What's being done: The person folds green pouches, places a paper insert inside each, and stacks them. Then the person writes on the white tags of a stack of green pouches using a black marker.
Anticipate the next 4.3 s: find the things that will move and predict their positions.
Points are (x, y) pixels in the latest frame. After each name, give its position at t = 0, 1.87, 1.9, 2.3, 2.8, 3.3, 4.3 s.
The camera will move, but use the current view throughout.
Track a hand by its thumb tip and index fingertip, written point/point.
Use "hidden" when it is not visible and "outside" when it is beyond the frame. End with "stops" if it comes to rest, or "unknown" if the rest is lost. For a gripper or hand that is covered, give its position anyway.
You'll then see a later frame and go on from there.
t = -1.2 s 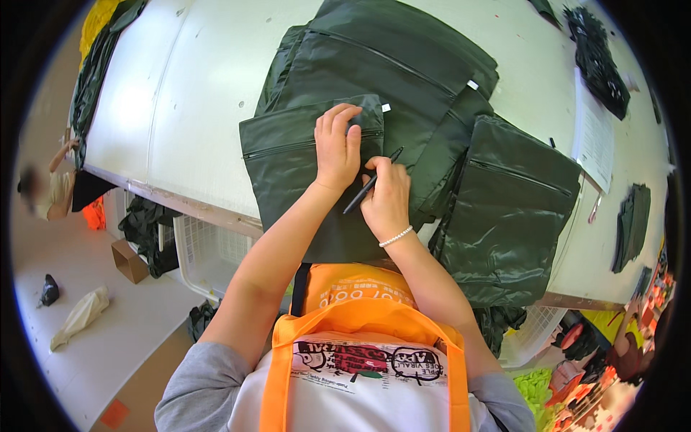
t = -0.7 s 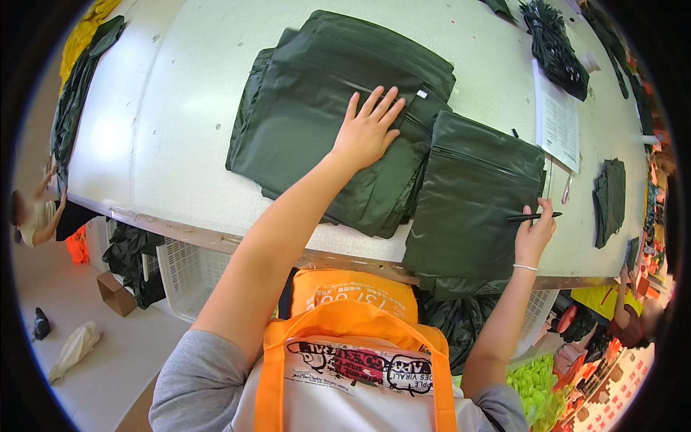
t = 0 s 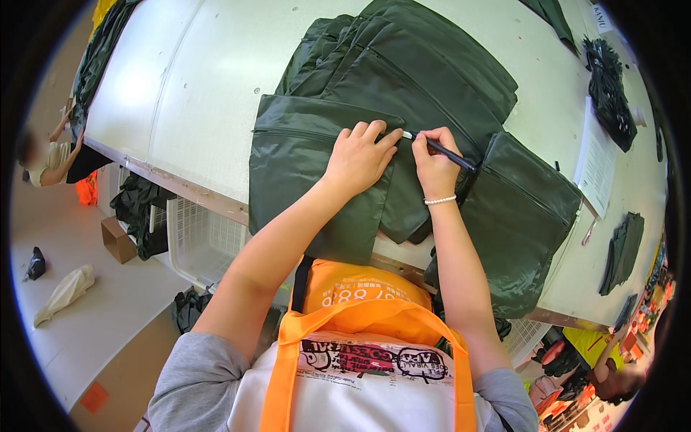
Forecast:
black marker: (445, 152) (551, 258) (542, 255) (456, 189) (437, 147) (432, 149) (559, 257)
green zippered pouch: (321, 176) (500, 238) (501, 238) (514, 233) (514, 233) (514, 233) hidden
green zippered pouch: (405, 108) (354, 156) (346, 159) (315, 184) (318, 182) (318, 182) (511, 229)
green zippered pouch: hidden (396, 72) (385, 71) (327, 97) (327, 96) (328, 96) (338, 182)
left hand: (392, 151)/(400, 133) (432, 156)/(441, 125) (420, 156)/(427, 124) (380, 158)/(385, 133) (388, 147)/(400, 129) (387, 147)/(400, 129) (398, 166)/(406, 136)
right hand: (418, 136)/(423, 138) (555, 240)/(566, 237) (548, 232)/(559, 227) (460, 160)/(473, 142) (413, 131)/(418, 134) (411, 133)/(416, 136) (562, 246)/(570, 242)

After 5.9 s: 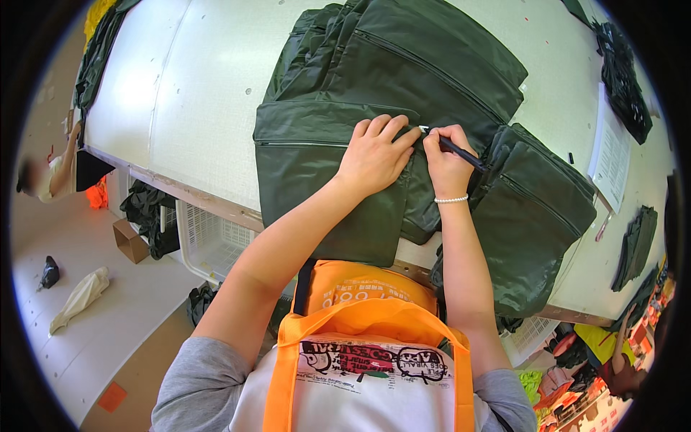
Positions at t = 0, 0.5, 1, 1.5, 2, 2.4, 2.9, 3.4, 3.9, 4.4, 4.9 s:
black marker: (455, 148) (455, 152) (413, 217) (572, 240) (491, 180) (454, 150) (452, 152) (392, 191) (589, 276) (499, 177) (449, 154)
green zippered pouch: (333, 183) (333, 183) (369, 179) (520, 232) (526, 235) (526, 235) (526, 235) (526, 235) hidden hidden hidden
green zippered pouch: (416, 95) (416, 95) (416, 95) (395, 119) (328, 182) (329, 180) (328, 179) (326, 180) (523, 236) (528, 224) (528, 224)
green zippered pouch: hidden hidden hidden hidden (411, 109) (411, 109) (411, 109) (411, 109) (390, 132) (321, 180) (324, 180)
right hand: (431, 130)/(436, 135) (432, 133)/(436, 136) (438, 201)/(438, 189) (571, 232)/(581, 229) (473, 156)/(471, 146) (431, 131)/(437, 137) (428, 133)/(434, 141) (396, 168)/(405, 157) (589, 259)/(596, 259) (482, 154)/(476, 143) (423, 134)/(430, 143)

